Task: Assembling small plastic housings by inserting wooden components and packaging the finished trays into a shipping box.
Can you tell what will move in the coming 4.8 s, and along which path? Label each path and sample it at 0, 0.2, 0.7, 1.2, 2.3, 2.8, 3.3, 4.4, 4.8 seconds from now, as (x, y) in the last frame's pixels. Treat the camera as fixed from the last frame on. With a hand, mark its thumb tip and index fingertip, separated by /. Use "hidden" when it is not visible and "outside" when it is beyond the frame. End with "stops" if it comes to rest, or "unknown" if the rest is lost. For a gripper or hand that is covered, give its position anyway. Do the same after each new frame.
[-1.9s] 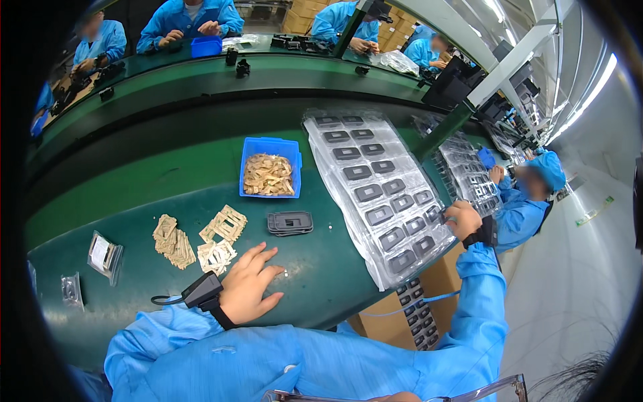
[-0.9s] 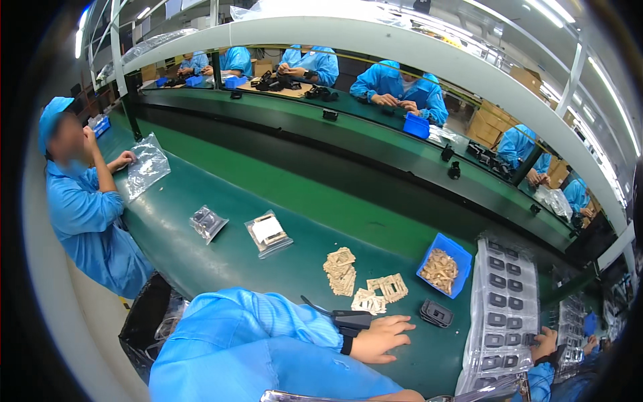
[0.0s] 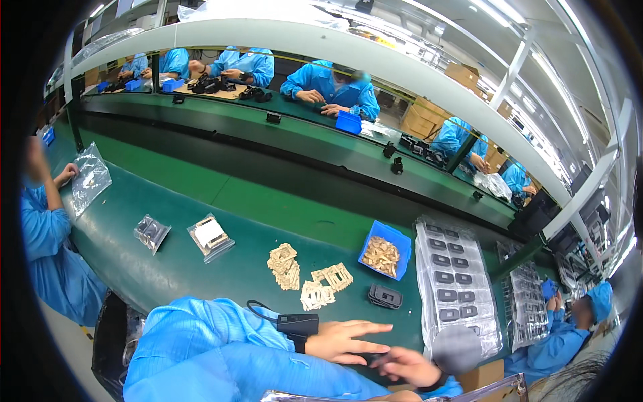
black plastic housing: (380, 362) (367, 346) (384, 309) stops
thin adhesive frame with tan backing: hidden hidden hidden (336, 275) (401, 270) (390, 275) (388, 270) (396, 265) (392, 271)
left hand: (364, 359)/(385, 347) (360, 342)/(367, 333) (343, 281)/(341, 275) (330, 279)/(330, 262) (397, 265)/(405, 257) (381, 281)/(389, 270) (386, 263)/(387, 257) (384, 277)/(392, 269) (382, 282)/(390, 272)
right hand: (388, 365)/(378, 359) (376, 347)/(372, 336) (401, 312)/(410, 306) unknown

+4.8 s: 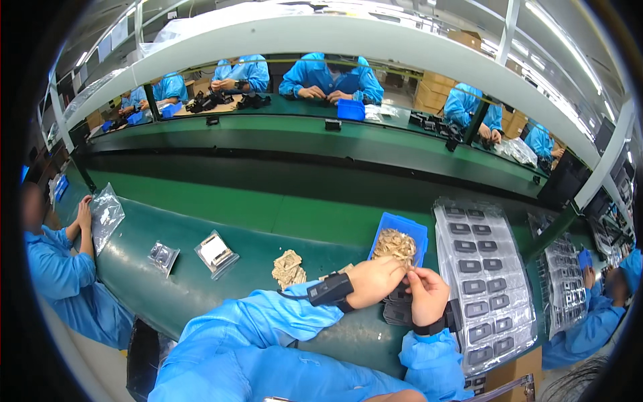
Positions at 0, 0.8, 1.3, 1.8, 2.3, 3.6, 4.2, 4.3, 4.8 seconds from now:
black plastic housing: (397, 314) (397, 314) (397, 314) (397, 314) (397, 314) (397, 314) (397, 314) (399, 313) (365, 342)
thin adhesive frame with tan backing: (408, 267) (409, 267) (406, 259) (415, 259) (413, 245) (378, 363) (403, 337) (419, 327) (397, 343)
left hand: (398, 281)/(405, 270) (401, 284)/(403, 276) (401, 261)/(401, 259) (389, 247)/(388, 245) (384, 250)/(385, 246) (365, 366)/(370, 359) (379, 342)/(386, 325) (381, 324)/(390, 314) (350, 350)/(353, 344)
right hand: (409, 275)/(410, 269) (412, 271)/(407, 269) (406, 270)/(410, 257) (426, 264)/(424, 255) (411, 247)/(423, 232) (378, 368)/(383, 359) (401, 353)/(418, 337) (415, 343)/(431, 330) (399, 353)/(410, 341)

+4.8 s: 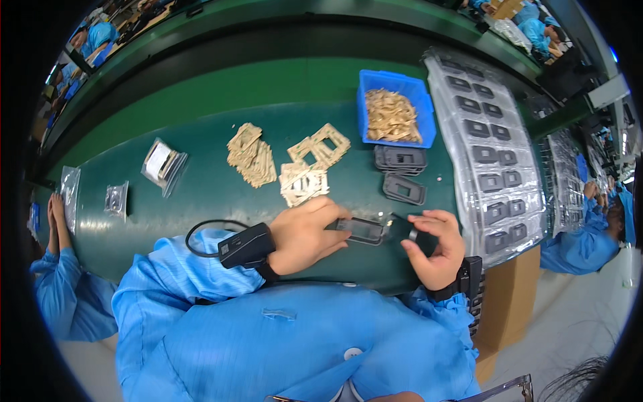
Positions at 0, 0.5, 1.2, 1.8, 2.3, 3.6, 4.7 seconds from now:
black plastic housing: (361, 230) (354, 230) (359, 231) (356, 233) (354, 236) (376, 149) (400, 138)
thin adhesive frame with tan backing: (401, 226) (358, 230) (360, 232) (357, 229) (356, 231) (378, 147) (401, 136)
left hand: (343, 243)/(345, 234) (336, 246)/(349, 225) (332, 245)/(348, 233) (346, 222)/(355, 199) (351, 215)/(351, 210) (363, 139)/(362, 130) (392, 122)/(387, 116)
right hand: (405, 240)/(417, 223) (370, 246)/(376, 226) (370, 249)/(376, 223) (372, 229)/(373, 219) (369, 222)/(373, 221) (380, 169)/(391, 166) (390, 163)/(408, 140)

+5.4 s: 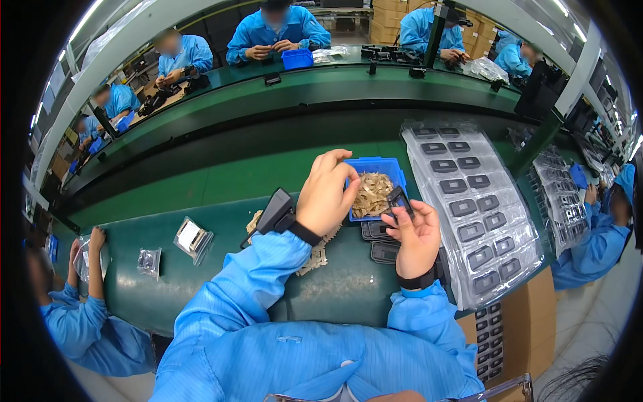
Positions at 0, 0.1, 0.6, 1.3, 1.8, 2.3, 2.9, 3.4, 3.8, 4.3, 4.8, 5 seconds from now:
black plastic housing: (400, 205) (399, 204) (387, 224) (384, 233) (383, 238) (385, 226) (379, 215) (381, 217) (383, 213) (385, 223) (382, 232) (390, 230)
left hand: (353, 182)/(353, 177) (354, 186)/(356, 177) (384, 225)/(393, 210) (381, 228)/(391, 221) (384, 231)/(369, 230) (380, 212)/(374, 208) (369, 207)/(368, 200) (373, 233)/(375, 219) (354, 194)/(350, 191) (373, 204)/(379, 192) (380, 225)/(384, 215) (382, 223)/(385, 217)
right hand: (397, 214)/(405, 204) (405, 211)/(408, 203) (398, 225)/(394, 220) (404, 226)/(397, 226) (413, 222)/(389, 225) (387, 224)/(387, 212) (385, 231)/(388, 208) (381, 238)/(386, 220) (386, 231)/(393, 213) (407, 218)/(399, 213) (401, 224)/(393, 221) (414, 219)/(403, 218)

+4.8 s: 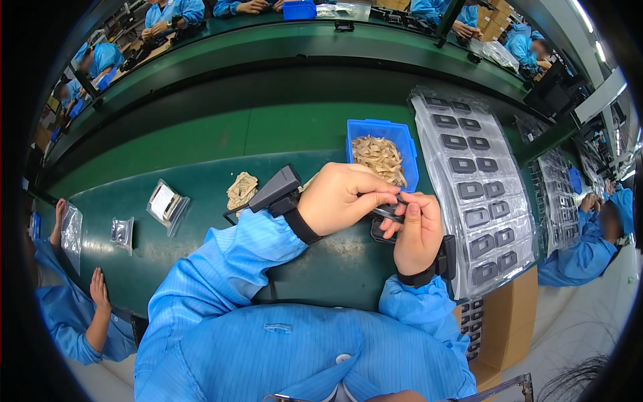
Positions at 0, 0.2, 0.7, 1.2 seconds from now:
black plastic housing: (390, 210) (398, 208) (387, 212) (349, 261)
left hand: (387, 200)/(393, 190) (389, 198)/(393, 192) (388, 203)/(367, 200) (338, 242)/(324, 235)
right hand: (411, 202)/(401, 197) (424, 197)/(411, 194) (416, 197)/(392, 193) (399, 236)/(410, 217)

